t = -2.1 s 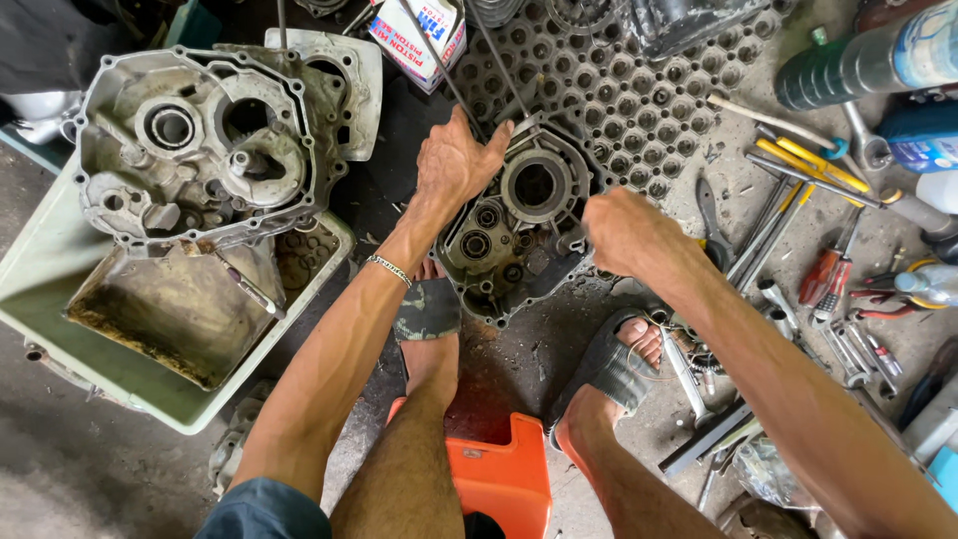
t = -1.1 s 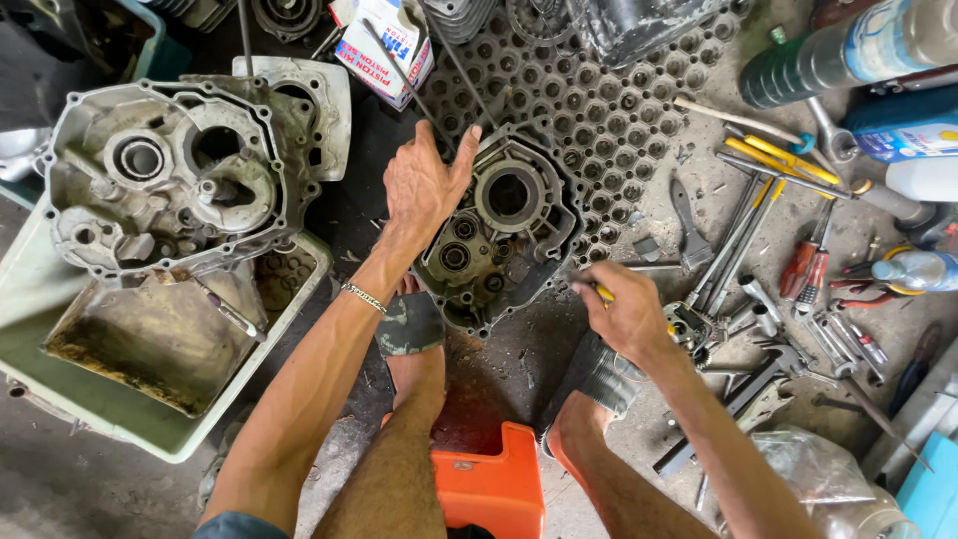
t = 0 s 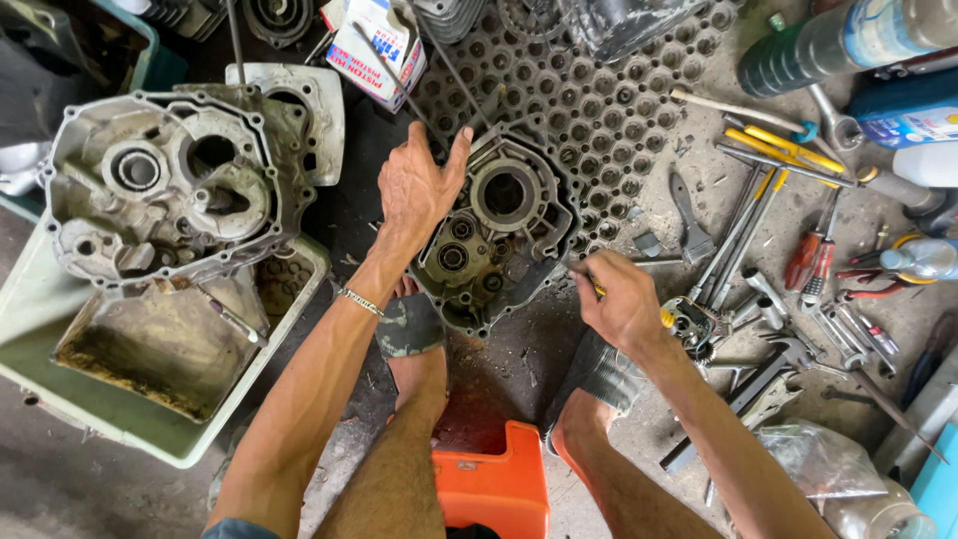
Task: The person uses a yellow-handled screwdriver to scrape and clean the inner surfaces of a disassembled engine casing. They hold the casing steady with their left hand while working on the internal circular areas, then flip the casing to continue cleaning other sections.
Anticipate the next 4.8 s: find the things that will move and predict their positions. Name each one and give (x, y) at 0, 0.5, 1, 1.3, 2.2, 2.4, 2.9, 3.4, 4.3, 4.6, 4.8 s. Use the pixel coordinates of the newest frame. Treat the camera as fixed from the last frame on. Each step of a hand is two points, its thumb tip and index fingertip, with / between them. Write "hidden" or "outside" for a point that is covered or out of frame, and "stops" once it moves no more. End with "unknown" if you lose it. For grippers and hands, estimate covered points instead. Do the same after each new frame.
yellow-handled scraping tool: (614, 295) (646, 249) (641, 271) (641, 270) (633, 251) (644, 267) (645, 268) (644, 270) (650, 236) (659, 209) (660, 191)
right hand: (575, 277)/(576, 277) (599, 226)/(592, 227) (601, 234)/(593, 236) (594, 230)/(591, 231) (597, 230)/(594, 227) (584, 247)/(579, 248) (585, 264)/(583, 268) (588, 255)/(582, 260) (597, 219)/(590, 220) (599, 218)/(591, 221) (600, 203)/(593, 208)

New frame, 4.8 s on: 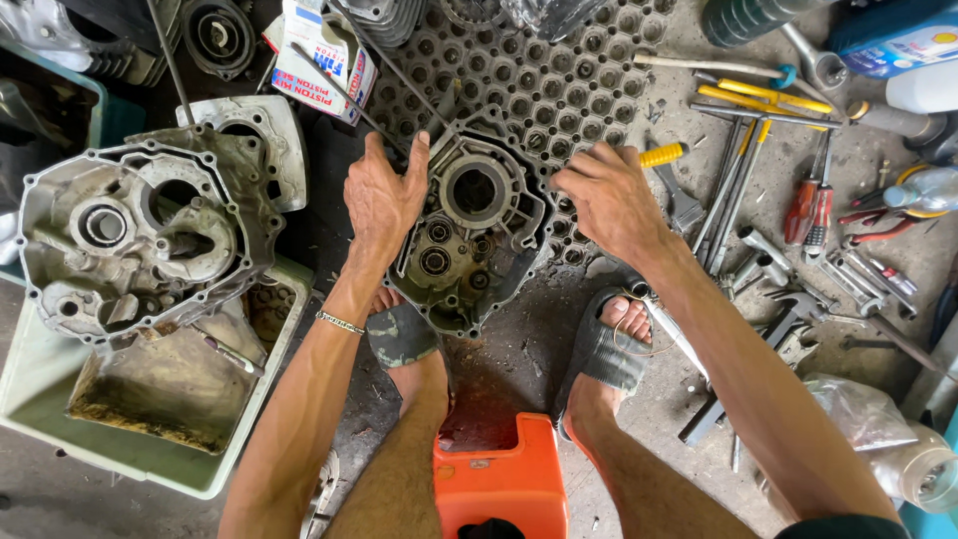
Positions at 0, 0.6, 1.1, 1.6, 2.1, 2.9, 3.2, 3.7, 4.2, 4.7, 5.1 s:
yellow-handled scraping tool: (629, 165) (634, 188) (641, 197) (599, 187) (591, 196) (662, 170) (642, 190) (589, 198) (566, 208) (584, 187) (599, 201)
left hand: (420, 137)/(385, 145) (420, 138)/(386, 147) (423, 140)/(387, 149) (422, 140)/(386, 146) (417, 140)/(386, 145) (422, 140)/(390, 159) (420, 144)/(387, 163) (419, 146)/(387, 161) (417, 153)/(387, 164) (412, 151)/(383, 157) (414, 151)/(380, 145)
right hand: (569, 186)/(564, 193) (574, 208)/(568, 216) (583, 223)/(570, 216) (546, 198)/(551, 216) (547, 211)/(549, 215) (582, 190)/(577, 182) (586, 197)/(586, 194) (534, 211)/(548, 212) (548, 235)/(548, 231) (531, 195)/(545, 216) (555, 208)/(564, 237)

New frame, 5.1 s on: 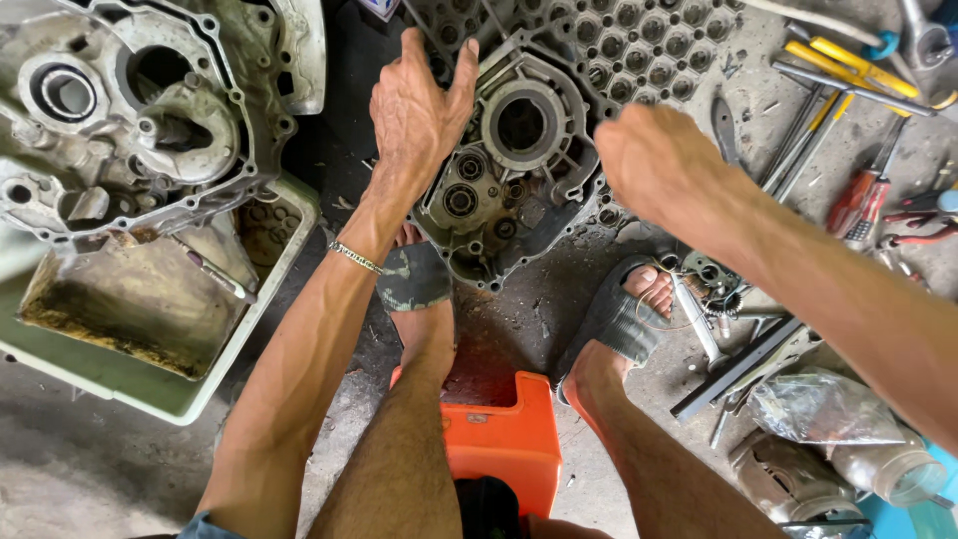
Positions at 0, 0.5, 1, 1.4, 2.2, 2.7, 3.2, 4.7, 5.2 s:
yellow-handled scraping tool: (680, 151) (692, 175) (714, 196) (709, 193) (697, 50) (713, 46) (709, 40) (701, 125) (698, 135)
left hand: (474, 52)/(428, 41) (477, 45)/(430, 47) (476, 47)/(427, 49) (478, 46)/(431, 44) (478, 36)/(431, 60) (475, 39)/(430, 57) (482, 38)/(435, 66) (477, 42)/(437, 46) (476, 36)/(433, 41)
right hand: (630, 152)/(635, 188) (683, 146)/(683, 154) (664, 170)/(669, 186) (640, 180)/(642, 191) (622, 80)/(609, 68) (628, 105)/(631, 102) (627, 73)/(609, 75) (634, 108)/(626, 107) (631, 121)/(626, 124)

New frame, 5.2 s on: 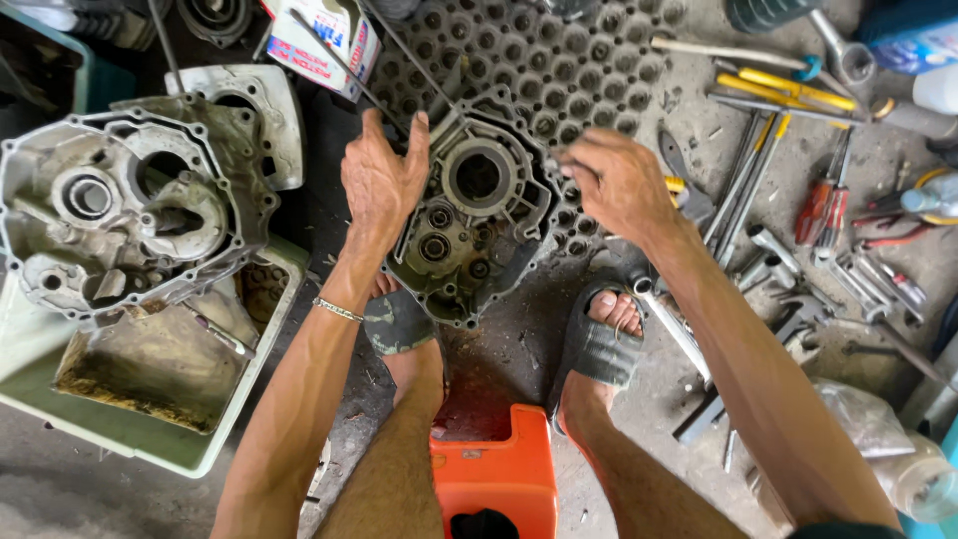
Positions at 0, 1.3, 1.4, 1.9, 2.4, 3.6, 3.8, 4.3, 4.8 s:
yellow-handled scraping tool: (629, 175) (628, 194) (632, 198) (633, 198) (636, 187) (639, 188) stops
right hand: (568, 169)/(564, 172) (576, 173)/(567, 180) (576, 179)/(570, 187) (576, 180)/(572, 187) (578, 182)/(572, 182) (577, 183)/(576, 187) (582, 184)/(579, 186) (584, 189)/(574, 191) (585, 192)/(580, 195)

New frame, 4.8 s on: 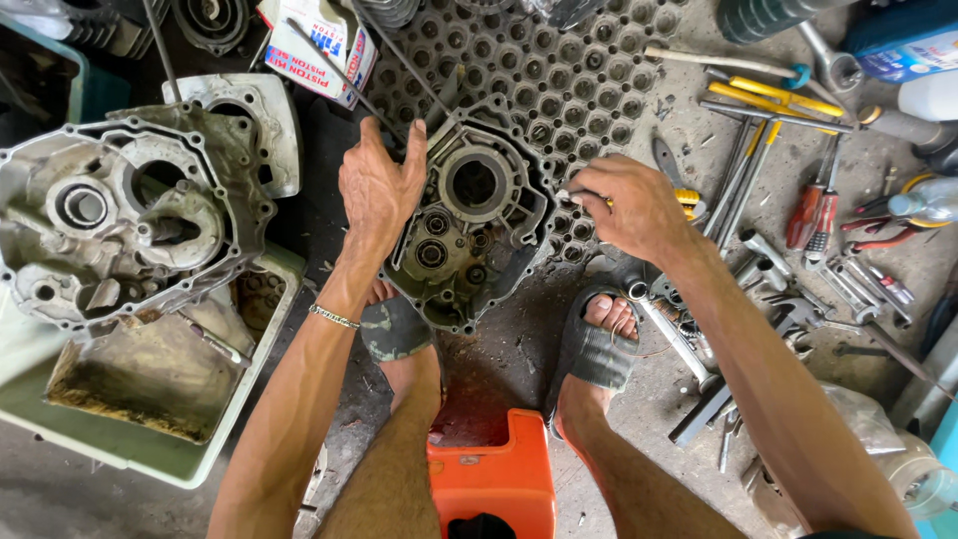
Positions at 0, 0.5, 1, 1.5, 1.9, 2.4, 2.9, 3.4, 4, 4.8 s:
yellow-handled scraping tool: (638, 196) (630, 198) (627, 180) (629, 180) (626, 169) (623, 171) (628, 162) (625, 153) (629, 110) (627, 103)
right hand: (581, 196)/(575, 199) (575, 194)/(568, 198) (570, 182)/(565, 185) (573, 175)/(566, 178) (564, 168)/(558, 173) (565, 164)/(560, 169) (568, 160)/(562, 163) (564, 157)/(556, 160) (571, 141)/(555, 155) (576, 145)/(553, 156)

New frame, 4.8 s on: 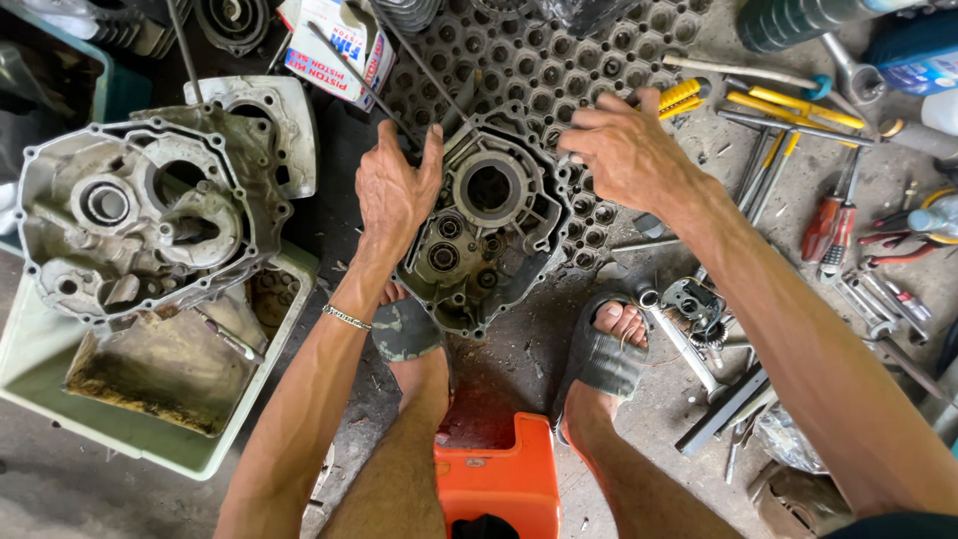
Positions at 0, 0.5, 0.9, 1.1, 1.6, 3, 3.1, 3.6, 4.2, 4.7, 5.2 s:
yellow-handled scraping tool: (651, 112) (655, 116) (660, 120) (663, 119) (657, 172) (614, 267) (615, 272) (630, 187) (628, 197) (665, 199) (645, 184)
right hand: (597, 153)/(573, 164) (593, 158)/(571, 167) (587, 156)/(571, 160) (593, 162)/(575, 162) (587, 177)/(582, 176) (604, 224)/(596, 212) (603, 221)/(591, 217) (627, 189)/(617, 166) (622, 230)/(610, 181) (672, 207)/(656, 186) (630, 197)/(638, 174)

